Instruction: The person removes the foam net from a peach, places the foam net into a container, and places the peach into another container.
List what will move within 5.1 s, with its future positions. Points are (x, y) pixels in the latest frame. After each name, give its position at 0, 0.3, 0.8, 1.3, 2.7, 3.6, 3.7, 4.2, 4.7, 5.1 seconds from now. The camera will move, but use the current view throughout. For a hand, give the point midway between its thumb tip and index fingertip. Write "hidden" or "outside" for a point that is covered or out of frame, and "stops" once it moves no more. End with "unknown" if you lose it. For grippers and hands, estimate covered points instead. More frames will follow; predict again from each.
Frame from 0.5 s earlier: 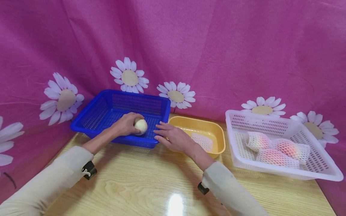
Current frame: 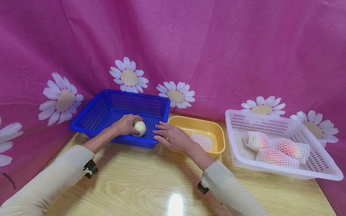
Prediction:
left hand: (145, 126) (144, 126) (141, 126) (139, 126) (144, 115) (164, 120) (166, 121) (176, 125) (185, 128) (194, 129)

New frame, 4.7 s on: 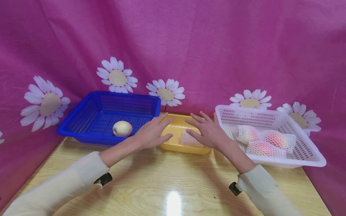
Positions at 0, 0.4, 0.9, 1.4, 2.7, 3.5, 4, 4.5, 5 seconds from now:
left hand: (176, 126) (184, 127) (193, 129) (200, 130) (215, 137) (225, 141) (231, 142) (233, 144) (233, 146)
right hand: (188, 125) (196, 126) (207, 127) (216, 129) (232, 131) (243, 135) (249, 139) (252, 144) (252, 145)

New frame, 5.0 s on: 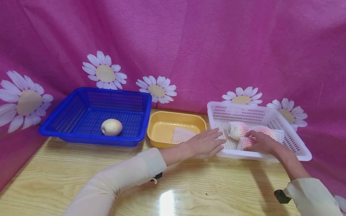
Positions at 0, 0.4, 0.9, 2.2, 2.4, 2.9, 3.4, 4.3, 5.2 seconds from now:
pink peach in white foam net: (250, 142) (251, 143) (252, 143) (252, 139) (252, 139) (250, 136) (248, 132) (239, 128) (231, 127)
left hand: (224, 142) (224, 143) (224, 143) (224, 142) (224, 143) (224, 143) (224, 142) (224, 143) (216, 133)
right hand: (243, 142) (244, 143) (244, 143) (244, 139) (244, 137) (242, 135) (240, 131) (233, 127) (227, 125)

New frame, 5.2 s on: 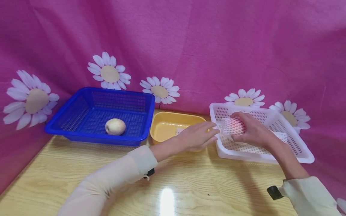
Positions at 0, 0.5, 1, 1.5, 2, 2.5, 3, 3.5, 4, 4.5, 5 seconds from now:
pink peach in white foam net: (235, 127) (229, 127) (222, 127) (212, 127) (202, 128) (195, 129) (192, 135) (193, 140) (191, 146) (190, 151) (189, 154)
left hand: (218, 134) (212, 130) (205, 129) (198, 128) (191, 127) (183, 128) (182, 133) (182, 138) (181, 143) (180, 148) (179, 150)
right hand: (230, 126) (224, 127) (217, 127) (208, 128) (199, 128) (191, 129) (190, 135) (190, 139) (189, 144) (187, 150) (186, 153)

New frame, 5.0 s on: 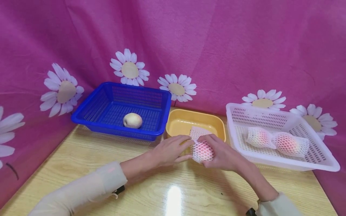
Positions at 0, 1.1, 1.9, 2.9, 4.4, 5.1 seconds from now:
pink peach in white foam net: (204, 152) (199, 161) (198, 160) (201, 166) (204, 167) (204, 167)
left hand: (195, 148) (191, 156) (187, 157) (180, 155) (166, 154) (158, 155)
right hand: (201, 151) (197, 160) (196, 159) (198, 163) (213, 165) (227, 168)

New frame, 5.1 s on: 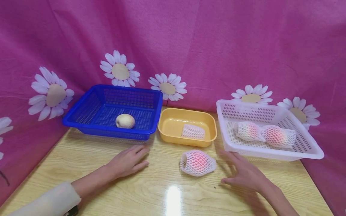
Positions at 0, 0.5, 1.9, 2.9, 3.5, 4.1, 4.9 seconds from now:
pink peach in white foam net: (197, 163) (197, 163) (197, 163) (197, 163) (195, 160) (197, 151) (200, 139)
left hand: (152, 154) (150, 154) (171, 156) (182, 158) (185, 155) (186, 145) (190, 137)
right hand: (219, 163) (224, 164) (211, 160) (198, 160) (196, 158) (198, 149) (200, 138)

